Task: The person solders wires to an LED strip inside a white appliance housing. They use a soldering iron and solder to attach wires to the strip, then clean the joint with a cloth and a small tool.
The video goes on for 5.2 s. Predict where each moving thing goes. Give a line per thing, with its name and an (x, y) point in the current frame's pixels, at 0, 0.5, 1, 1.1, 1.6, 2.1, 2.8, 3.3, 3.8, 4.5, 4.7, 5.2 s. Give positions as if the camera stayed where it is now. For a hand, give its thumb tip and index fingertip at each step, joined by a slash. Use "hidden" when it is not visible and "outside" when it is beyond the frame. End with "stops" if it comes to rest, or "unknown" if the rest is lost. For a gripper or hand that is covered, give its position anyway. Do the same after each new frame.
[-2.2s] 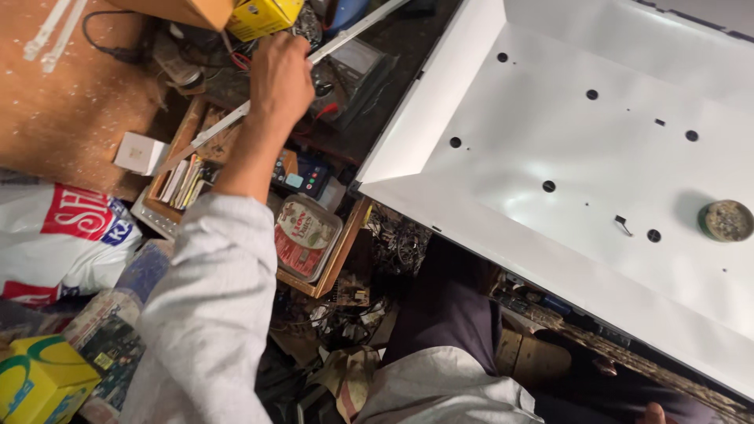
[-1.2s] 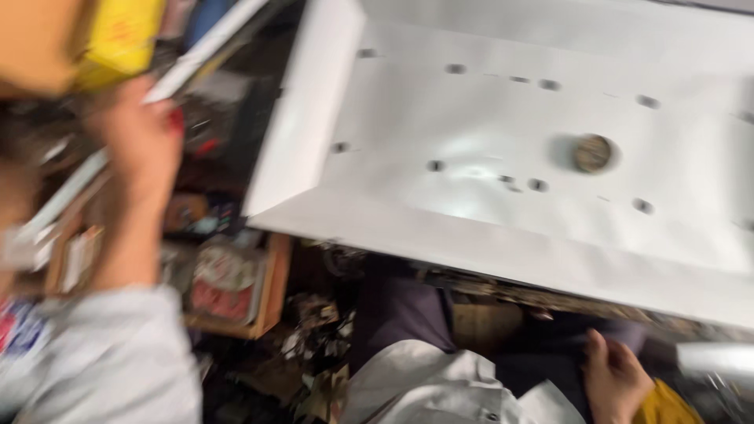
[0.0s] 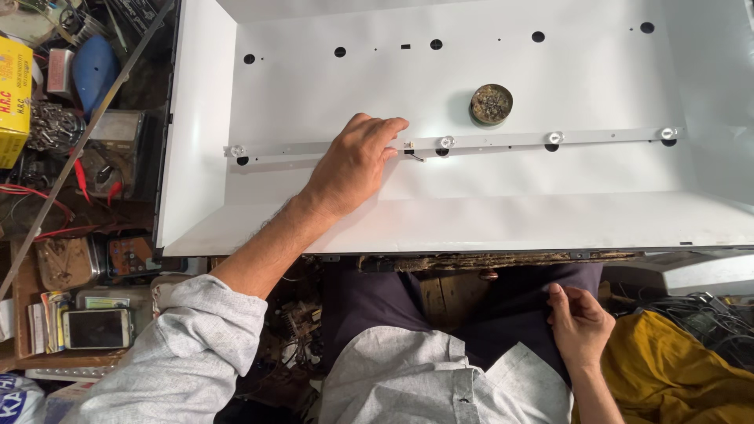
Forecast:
white LED strip: (418, 145) (425, 120) (431, 117) (430, 118) (436, 129) (416, 93) (444, 113) stops
yellow soldering iron: hidden hidden hidden hidden hidden hidden hidden hidden (557, 276) (579, 186) (534, 179) (620, 204)
thin solder wire: hidden hidden hidden hidden hidden hidden hidden hidden hidden (109, 226) (105, 209) (350, 186)
left hand: (397, 155)/(404, 128) (401, 134)/(407, 98) (413, 135)/(418, 90) (413, 134)/(418, 89) (414, 142)/(408, 89) (398, 107)/(384, 55) outside (173, 199)/(174, 200) (197, 160)/(182, 170) (103, 272)/(115, 273) (106, 260)/(115, 257) (325, 196)/(336, 192)
right hand: (554, 287)/(554, 292) (554, 287)/(554, 293) (552, 287)/(551, 293) (552, 287)/(551, 292) (551, 286)/(551, 292) (553, 285)/(552, 292) (459, 224)/(462, 226) (458, 219)/(451, 223) (575, 288)/(556, 288) (612, 236)/(559, 215) (567, 217)/(526, 207) (628, 289)/(645, 226)

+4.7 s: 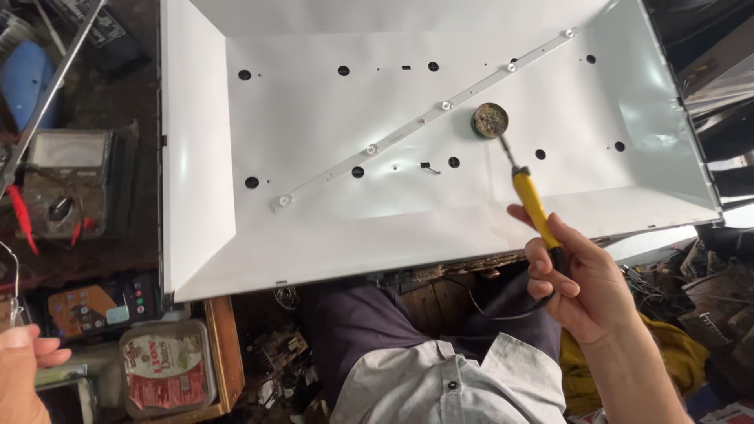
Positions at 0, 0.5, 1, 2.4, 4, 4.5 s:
yellow soldering iron: (525, 191) (606, 208) (665, 219) (618, 205) (615, 214) (608, 206)
thin solder wire: (17, 273) (370, 216) (563, 248) hidden (406, 132) (411, 129)
left hand: (27, 339)/(38, 333) (346, 229)/(357, 224) (543, 257)/(537, 254) (482, 141)/(477, 141) (395, 124)/(392, 126) (403, 134)/(398, 142)
right hand: (562, 222)/(518, 215) (627, 278)/(629, 224) (635, 268)/(659, 255) (586, 258)/(604, 243) (626, 264)/(612, 261) (647, 240)/(636, 216)

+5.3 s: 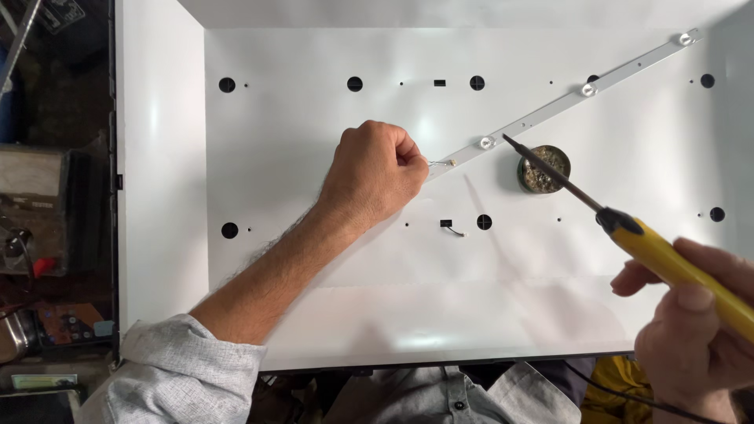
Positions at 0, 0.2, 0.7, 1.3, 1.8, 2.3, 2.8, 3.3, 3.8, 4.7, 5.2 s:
white LED strip: (456, 160) (456, 160) (454, 154) (466, 138) (456, 185) (434, 189) (444, 204) stops
yellow soldering iron: (634, 239) (600, 226) (677, 268) outside outside outside (749, 373) (657, 337) (641, 301) (596, 304) (570, 303)
thin solder wire: (436, 163) (439, 162) (420, 149) (431, 155) (415, 215) (407, 221) (422, 214) (436, 206) (440, 206) (435, 210) (434, 210)
left hand: (415, 164)/(412, 175) (417, 166)/(414, 175) (427, 183)/(401, 174) (433, 174)/(414, 161) (421, 250)/(405, 243) (420, 246)/(404, 244) (411, 239)/(394, 247) (422, 202)/(417, 210) (424, 207)/(419, 214) stops
right hand: (695, 270)/(681, 242) (657, 241)/(645, 228) (735, 318)/(715, 286) outside outside outside outside (718, 393)/(707, 363) (669, 361)/(693, 328) (655, 338)/(651, 316) (622, 331)/(619, 316)

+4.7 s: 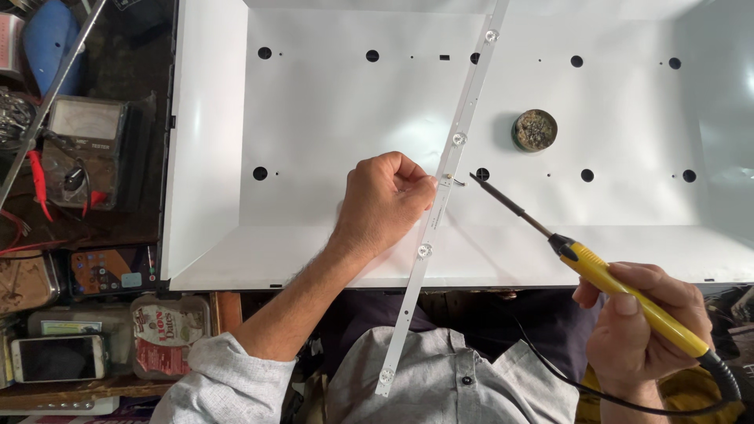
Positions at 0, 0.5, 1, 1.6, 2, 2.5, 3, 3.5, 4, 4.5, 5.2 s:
white LED strip: (448, 173) (448, 173) (448, 173) (463, 178) (498, 191) (492, 188) (483, 197) stops
yellow soldering iron: (577, 257) (554, 253) (593, 261) (661, 322) (712, 351) (678, 332) (624, 295) (618, 284) (592, 276) (578, 273) (572, 269)
thin solder wire: (441, 179) (439, 178) (418, 150) (455, 185) (476, 189) (466, 172) (474, 188) (477, 190) (474, 194) stops
left hand: (431, 183)/(424, 188) (430, 180)/(423, 185) (411, 157)/(404, 163) (460, 206)/(449, 183) (465, 209)/(479, 188) (465, 203)/(457, 173) (465, 194)/(453, 195) (467, 186)/(460, 192) (465, 194)/(457, 204) (463, 193)/(452, 206) (465, 194)/(449, 210)
right hand: (625, 280)/(623, 265) (596, 271)/(595, 263) (643, 287)/(644, 276) (712, 365)/(710, 349) outside/(751, 383) (723, 386)/(710, 366) (676, 336)/(675, 315) (664, 317)/(662, 301) (630, 296)/(633, 283) (616, 288)/(614, 281) (608, 282)/(607, 275)

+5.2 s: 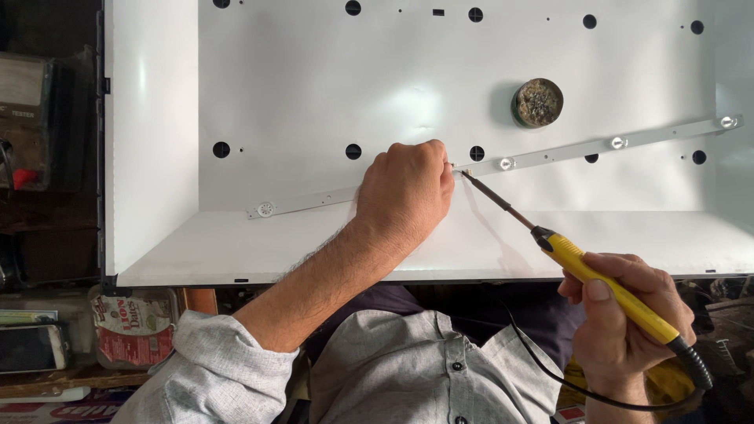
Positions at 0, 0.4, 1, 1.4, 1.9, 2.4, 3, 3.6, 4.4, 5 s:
yellow soldering iron: (562, 250) (560, 247) (550, 247) (589, 249) (569, 251) (558, 248) (555, 248) (588, 246) (555, 249) (553, 249)
right hand: (601, 264)/(598, 256) (598, 263)/(595, 255) (578, 261)/(587, 252) (623, 269)/(622, 266) (608, 269)/(619, 265) (594, 263)/(603, 258) (587, 263)/(599, 258) (630, 265)/(636, 263) (587, 265)/(596, 260) (583, 265)/(592, 260)

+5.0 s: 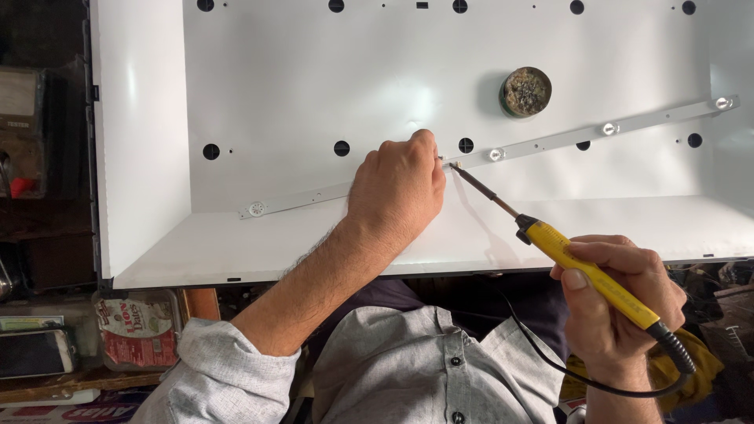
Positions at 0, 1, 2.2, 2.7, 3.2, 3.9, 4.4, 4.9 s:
yellow soldering iron: (545, 239) (582, 240) (565, 236) (554, 235) (550, 234) (559, 228) (561, 233) (556, 242)
left hand: (436, 164)/(424, 171) (438, 163)/(426, 167) (441, 161)/(428, 166) (442, 162)/(427, 167) (440, 162)/(427, 167) (434, 161)/(424, 168) (439, 165)/(430, 167) (416, 209)/(419, 198)
right hand: (576, 254)/(586, 249) (620, 261)/(632, 255) (599, 257)/(605, 248) (587, 252)/(593, 244) (581, 249)/(586, 246) (595, 247)/(600, 239) (597, 254)/(605, 245) (587, 257)/(602, 249)

